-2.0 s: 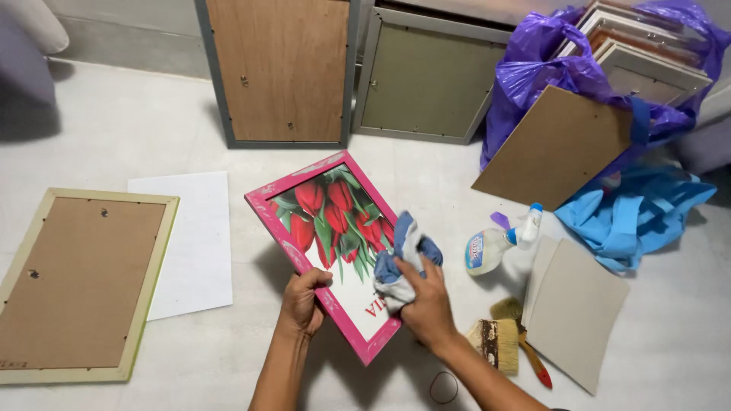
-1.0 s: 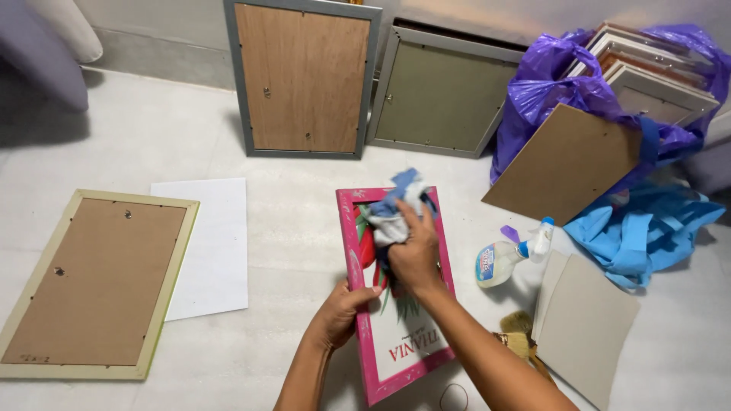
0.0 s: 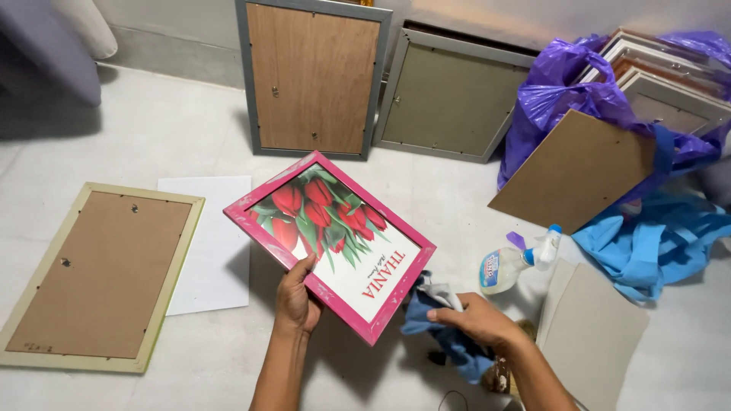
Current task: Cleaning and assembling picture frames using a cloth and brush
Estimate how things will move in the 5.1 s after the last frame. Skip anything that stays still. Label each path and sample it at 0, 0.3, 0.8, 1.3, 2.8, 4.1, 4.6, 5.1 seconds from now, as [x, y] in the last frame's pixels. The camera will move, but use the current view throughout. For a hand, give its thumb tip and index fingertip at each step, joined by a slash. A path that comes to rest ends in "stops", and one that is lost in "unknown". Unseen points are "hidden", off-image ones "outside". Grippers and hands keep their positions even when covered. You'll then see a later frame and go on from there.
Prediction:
pink picture frame with tulip print: [331, 237] [368, 246] [395, 244] [324, 299] [375, 283] stops
blue and white cleaning cloth: [443, 323] [447, 335] [447, 335] [435, 294] [462, 263] [407, 284] [339, 251] [332, 289]
left hand: [308, 258]/[318, 258] [324, 267]/[339, 259] [287, 242]/[292, 227] [242, 273]/[252, 253] [311, 285]/[298, 278] stops
right hand: [432, 318]/[442, 324] [410, 300]/[402, 302] [442, 318]/[438, 303] [408, 352]/[390, 339] [441, 278]/[453, 292] [394, 305]/[407, 267] [345, 265]/[341, 246] [347, 320]/[335, 295]

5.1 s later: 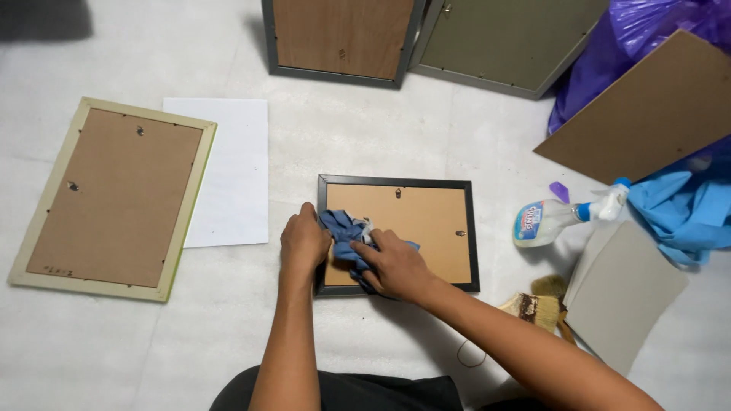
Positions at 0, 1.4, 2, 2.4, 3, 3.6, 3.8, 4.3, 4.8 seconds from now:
blue and white cleaning cloth: [354, 242] [441, 203] [373, 192] [357, 222] [446, 342] [549, 271] stops
wide brush with green-tipped handle: [523, 309] [523, 309] [523, 309] [523, 309] [523, 309] [523, 309] [523, 309] [515, 327] [462, 279]
left hand: [329, 234]/[316, 224] [329, 235]/[313, 205] [332, 234]/[318, 203] [327, 229]/[319, 200] [331, 231]/[317, 201] [326, 230]/[308, 206] [331, 228]/[309, 207] [342, 218]/[318, 204] [434, 293]/[430, 277]
right hand: [367, 270]/[355, 243] [426, 210]/[435, 185] [360, 208]/[364, 182] [357, 246]/[352, 215] [444, 342]/[434, 327] [472, 307]/[473, 294] [481, 303]/[477, 289] [469, 314]/[469, 316] [444, 269]/[458, 279]

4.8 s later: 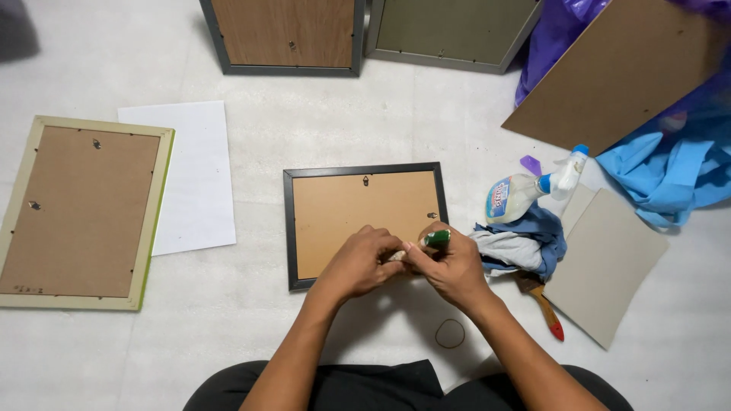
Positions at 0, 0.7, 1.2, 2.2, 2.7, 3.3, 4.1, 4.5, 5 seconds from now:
wide brush with green-tipped handle: [413, 251] [388, 244] [421, 237] [339, 256] [320, 246] [372, 181] [413, 249] [429, 249] [409, 237]
left hand: [402, 270]/[398, 255] [321, 210]/[294, 182] [331, 267]/[281, 209] [324, 275]/[280, 208] stops
right hand: [408, 246]/[422, 254] [395, 241]/[399, 237] [427, 232]/[426, 224] [350, 251]/[343, 240] [334, 242]/[323, 238] [376, 180]/[376, 173] [423, 247]/[416, 242] [446, 248]/[431, 237] [420, 236]/[412, 227]

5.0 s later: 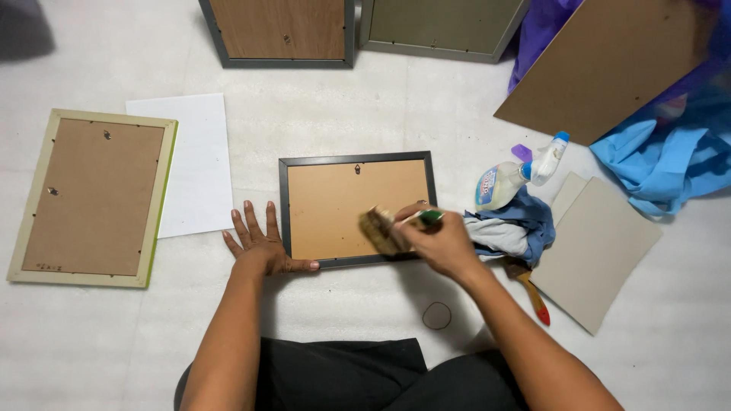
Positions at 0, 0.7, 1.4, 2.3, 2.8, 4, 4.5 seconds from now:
wide brush with green-tipped handle: [392, 228] [389, 228] [384, 178] [406, 223] [408, 227] [402, 205] [347, 157]
right hand: [404, 227]/[396, 219] [394, 223]/[392, 214] [387, 176]/[390, 171] [409, 214]/[410, 211] [411, 215]/[413, 211] [405, 203]/[405, 198] [342, 155]/[343, 149]

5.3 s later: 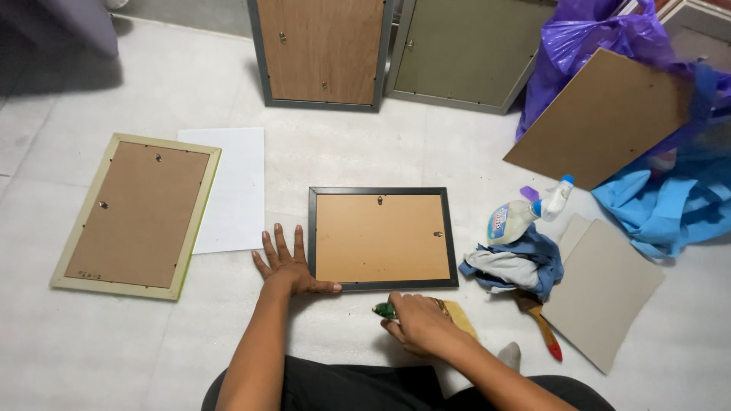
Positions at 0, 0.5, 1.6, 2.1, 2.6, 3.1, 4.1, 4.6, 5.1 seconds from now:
pink picture frame with tulip print: [382, 237] [382, 237] [374, 240] [382, 221] [382, 213] [390, 211] [368, 212] [355, 213] [351, 212]
blue and white cleaning cloth: [514, 265] [514, 265] [514, 265] [514, 265] [514, 265] [514, 265] [514, 265] [529, 264] [427, 248]
left hand: [339, 289]/[296, 230] [344, 286]/[300, 226] [318, 223]/[299, 233] [318, 208]/[312, 208] [314, 195]/[313, 195] [312, 194]/[305, 187] [292, 212]/[294, 195] [301, 209]/[305, 193] [303, 209]/[301, 196]
right hand: [385, 320]/[397, 313] [417, 282]/[420, 271] [442, 249]/[451, 245] [456, 221]/[457, 224] [477, 217]/[469, 218] [488, 216]/[476, 218] [475, 224]/[474, 203] [479, 276]/[489, 264] [456, 246]/[466, 242]

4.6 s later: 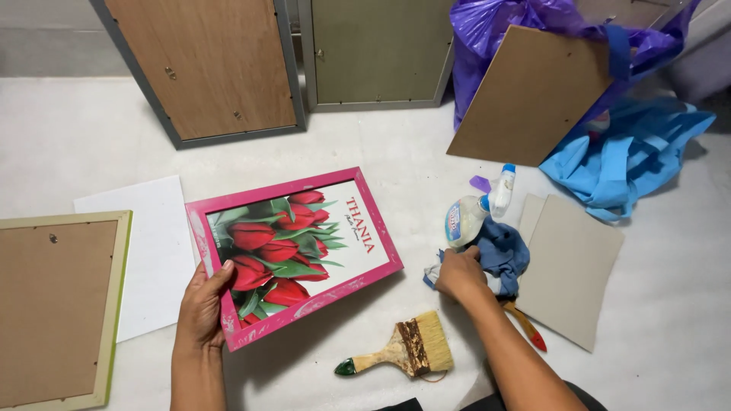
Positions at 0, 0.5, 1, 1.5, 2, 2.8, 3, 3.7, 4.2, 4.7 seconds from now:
pink picture frame with tulip print: [295, 252] [292, 250] [292, 248] [298, 242] [292, 248] [282, 244] [287, 241] [335, 232] [333, 215] [290, 203]
blue and white cleaning cloth: [489, 258] [375, 274] [352, 295] [255, 297] [265, 232] [363, 256] [420, 283] [406, 302] stops
left hand: [228, 266]/[232, 246] [236, 263]/[232, 248] [238, 259]/[235, 246] [236, 250]/[252, 249] [239, 251]/[250, 254] [230, 252]/[235, 250] [225, 255]/[231, 245] [246, 258]/[256, 244] [269, 262]/[280, 246] [223, 262]/[241, 243]
right hand: [445, 280]/[452, 263] [411, 259]/[421, 250] [380, 297]/[356, 263] [289, 302]/[279, 266] [276, 233]/[289, 197] [386, 273]/[373, 247] [435, 295]/[435, 263] [418, 238]/[410, 223] [393, 249]/[388, 234] [348, 227]/[351, 208]

